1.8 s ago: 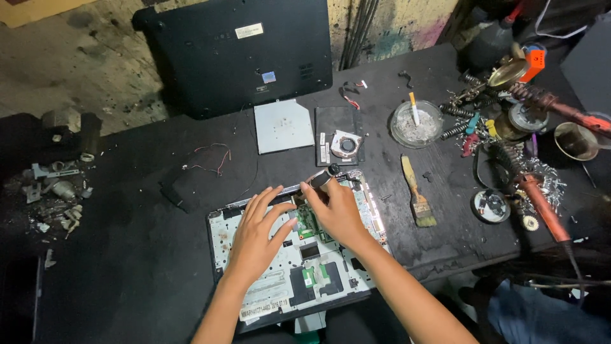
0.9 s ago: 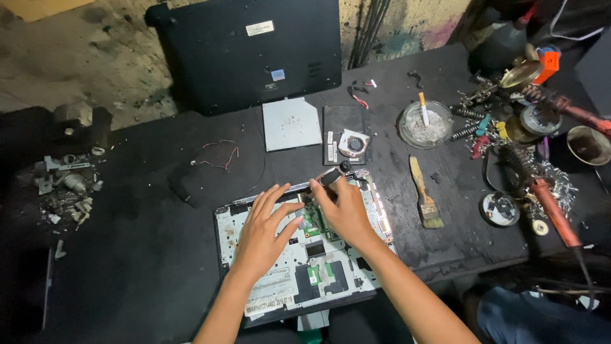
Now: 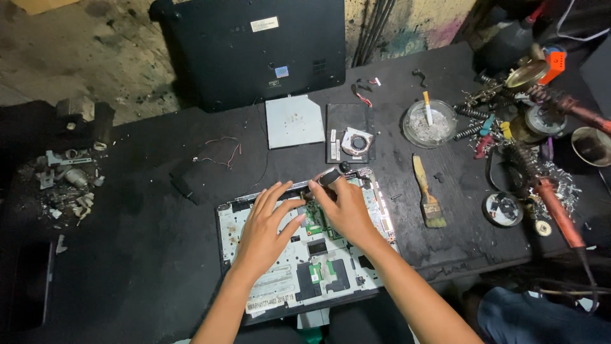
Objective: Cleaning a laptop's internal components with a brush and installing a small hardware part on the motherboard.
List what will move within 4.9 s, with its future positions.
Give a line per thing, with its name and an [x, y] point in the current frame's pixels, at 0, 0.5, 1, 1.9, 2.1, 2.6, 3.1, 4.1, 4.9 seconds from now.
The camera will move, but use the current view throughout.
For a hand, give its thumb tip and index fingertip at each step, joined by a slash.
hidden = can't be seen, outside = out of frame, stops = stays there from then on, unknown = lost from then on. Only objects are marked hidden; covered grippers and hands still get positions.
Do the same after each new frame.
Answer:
black and silver screwdriver: [327, 179] [328, 177] [328, 177] [350, 172] [381, 149] [391, 171] [388, 174] [383, 182] [383, 182]
small laptop cooling fan: [357, 142] [357, 142] [357, 142] [357, 142] [357, 142] [357, 142] [354, 141] [368, 266] [372, 261]
left hand: [304, 217]/[305, 203] [305, 218]/[306, 204] [305, 218]/[306, 204] [302, 218]/[307, 204] [301, 218]/[307, 204] [302, 218]/[307, 204] [300, 217]/[305, 204] [303, 217]/[307, 204] [293, 210]/[302, 199]
right hand: [318, 188]/[322, 192] [320, 187]/[322, 189] [320, 187]/[323, 189] [330, 175]/[326, 177] [366, 155]/[358, 162] [383, 180]/[405, 185] [345, 151]/[360, 121] [367, 288]/[358, 248] [409, 243]/[406, 232]

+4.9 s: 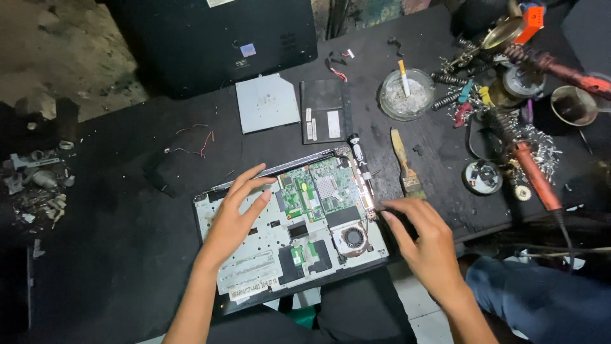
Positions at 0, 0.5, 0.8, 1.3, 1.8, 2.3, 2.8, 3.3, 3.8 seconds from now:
left hand: [268, 194]/[277, 182] [278, 203]/[285, 194] [340, 243]/[343, 222] [358, 239]/[355, 214] [358, 238]/[356, 212] [358, 238]/[357, 214] [357, 239]/[357, 213] [353, 236]/[357, 216] [342, 226]/[349, 210]
right hand: [387, 218]/[384, 206] [370, 223]/[369, 212] [369, 226]/[367, 213] [371, 228]/[363, 209] [371, 220]/[368, 211] [368, 216]/[369, 208] [367, 216]/[371, 211] [368, 222]/[370, 215] [358, 232]/[358, 223]

